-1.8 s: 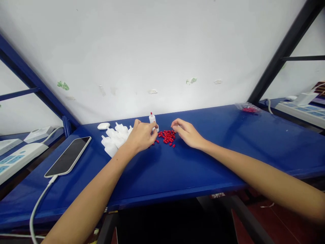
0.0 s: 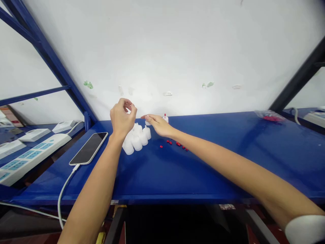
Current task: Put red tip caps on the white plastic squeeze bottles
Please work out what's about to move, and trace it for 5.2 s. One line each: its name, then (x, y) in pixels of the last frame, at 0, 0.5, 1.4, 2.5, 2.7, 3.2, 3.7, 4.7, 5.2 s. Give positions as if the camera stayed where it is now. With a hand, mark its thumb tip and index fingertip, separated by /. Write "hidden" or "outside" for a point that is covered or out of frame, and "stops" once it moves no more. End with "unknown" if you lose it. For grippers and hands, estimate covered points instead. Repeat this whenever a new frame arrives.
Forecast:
white squeeze bottle: (148, 122) (147, 132) (189, 137) (193, 145) (192, 144) (196, 143) (194, 143) (178, 116) (169, 127)
left hand: (132, 106)/(131, 105) (130, 106)/(131, 106) (178, 129)/(179, 130) (186, 134)/(185, 133) (185, 133)/(187, 130) (195, 156)/(195, 123) (191, 150)/(195, 129) (180, 133)/(177, 113) (175, 135)/(172, 121)
right hand: (145, 116)/(139, 121) (144, 125)/(140, 128) (181, 128)/(181, 129) (182, 142)/(183, 143) (184, 144)/(182, 138) (188, 135)/(188, 137) (190, 133)/(187, 136) (194, 121)/(191, 136) (191, 124)/(191, 136)

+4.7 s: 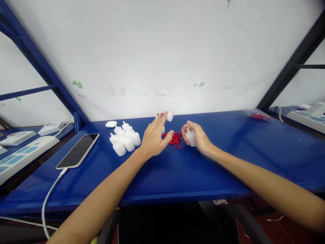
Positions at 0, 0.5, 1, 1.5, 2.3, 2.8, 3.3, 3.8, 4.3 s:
white squeeze bottle: (169, 117) (162, 127) (161, 127) (162, 127) (165, 124) stops
white squeeze bottle: (190, 137) (189, 137) (187, 139) (188, 135) (191, 135) (188, 132) (183, 137) stops
left hand: (172, 133)/(169, 113) (168, 135)/(165, 121) (166, 132)/(164, 123) (164, 132)/(163, 125) (159, 140)/(159, 143) (161, 138)/(165, 140) (178, 133)/(178, 131) (175, 134)/(177, 133) (175, 138)/(180, 137)
right hand: (186, 121)/(183, 135) (183, 124)/(183, 136) (181, 126)/(183, 138) (186, 131)/(185, 128) (187, 128)/(185, 130) (182, 135)/(182, 136) (176, 140)/(176, 141) (176, 140)/(176, 142) (175, 142)/(177, 144)

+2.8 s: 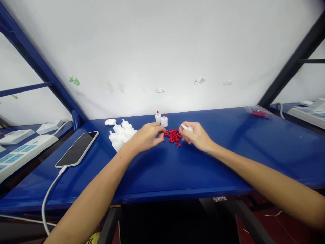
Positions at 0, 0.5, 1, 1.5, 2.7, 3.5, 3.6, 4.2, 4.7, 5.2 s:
white squeeze bottle: (188, 129) (183, 135) (184, 134) (183, 137) (161, 121) (156, 126) stops
white squeeze bottle: hidden hidden hidden hidden (189, 133) (185, 127) (185, 128) (182, 132) stops
left hand: (161, 136)/(165, 138) (178, 130)/(178, 129) (175, 132)/(177, 130) (176, 135)/(180, 134) (162, 125)/(163, 116) (159, 140)/(163, 139) (159, 140)/(163, 140) (155, 136)/(157, 133) (158, 135)/(163, 136) (161, 141)/(166, 142)
right hand: (182, 132)/(182, 134) (176, 138)/(176, 138) (176, 138)/(176, 139) (175, 139)/(177, 142) (184, 121)/(181, 130) (184, 132)/(183, 127) (183, 132)/(183, 128) (179, 135)/(175, 132) (179, 137)/(175, 135) (179, 137)/(176, 137)

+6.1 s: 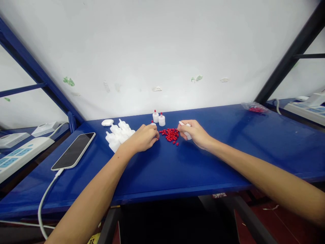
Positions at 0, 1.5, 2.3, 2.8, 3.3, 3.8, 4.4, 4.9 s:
white squeeze bottle: (186, 131) (179, 135) (190, 138) (154, 117) hidden hidden hidden hidden
white squeeze bottle: hidden hidden hidden (184, 124) (183, 123) (181, 125) (181, 130) (180, 134)
left hand: (156, 138)/(158, 141) (176, 131)/(175, 129) (190, 151)/(194, 130) (158, 126)/(155, 111) (161, 132)/(158, 119) (163, 135)/(163, 134) (169, 133)/(169, 133) (173, 136)/(176, 135)
right hand: (178, 130)/(181, 133) (171, 136)/(170, 137) (183, 124)/(184, 135) (184, 129)/(182, 121) (177, 125)/(175, 119) (178, 121)/(176, 124) (178, 133)/(176, 134) (176, 136)/(177, 139)

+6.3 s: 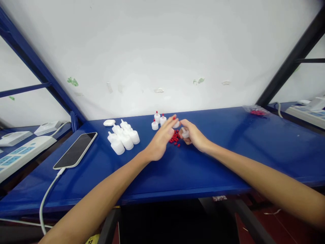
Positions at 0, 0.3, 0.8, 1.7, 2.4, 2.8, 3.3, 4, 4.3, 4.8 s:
white squeeze bottle: (176, 123) (157, 120) hidden hidden hidden hidden hidden hidden hidden hidden
white squeeze bottle: hidden hidden (134, 137) (133, 136) (159, 160) (195, 133) (193, 126) (182, 130) stops
left hand: (171, 130)/(178, 119) (162, 126)/(159, 113) (162, 128)/(159, 119) (184, 159)/(191, 156) (160, 134)/(169, 134) (158, 131)/(163, 131) (160, 134)/(165, 129) (176, 127)/(176, 125) stops
right hand: (181, 120)/(179, 127) (183, 124)/(181, 122) (181, 121)/(178, 122) (128, 127)/(126, 133) (151, 154)/(150, 157) (184, 133)/(187, 139) (189, 121)/(187, 121) (176, 132)/(175, 131) (174, 134)/(176, 136) (175, 134)/(176, 138)

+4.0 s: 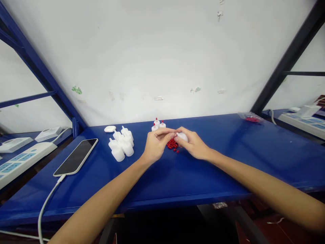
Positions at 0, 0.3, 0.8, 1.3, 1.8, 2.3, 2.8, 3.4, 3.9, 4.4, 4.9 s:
white squeeze bottle: (182, 137) (182, 139) (182, 139) (185, 137) (187, 141) (190, 144) (187, 140) (157, 125) (152, 127) (150, 126) (150, 126)
left hand: (175, 134)/(176, 132) (175, 134)/(174, 132) (176, 134)/(174, 132) (178, 143)/(183, 134) (181, 150)/(188, 135) (188, 160)/(194, 140) (183, 152)/(187, 133) (160, 136)/(163, 133) (164, 143)/(161, 133) (162, 140)/(162, 134) (164, 139)/(164, 139)
right hand: (176, 139)/(175, 138) (174, 140)/(175, 142) (174, 140)/(176, 145) (177, 139)/(179, 142) (178, 140)/(180, 145) (184, 130)/(181, 142) (184, 127)/(180, 139) (184, 134)/(181, 129) (184, 129)/(184, 132) (186, 128)/(187, 131) (184, 135)/(180, 135)

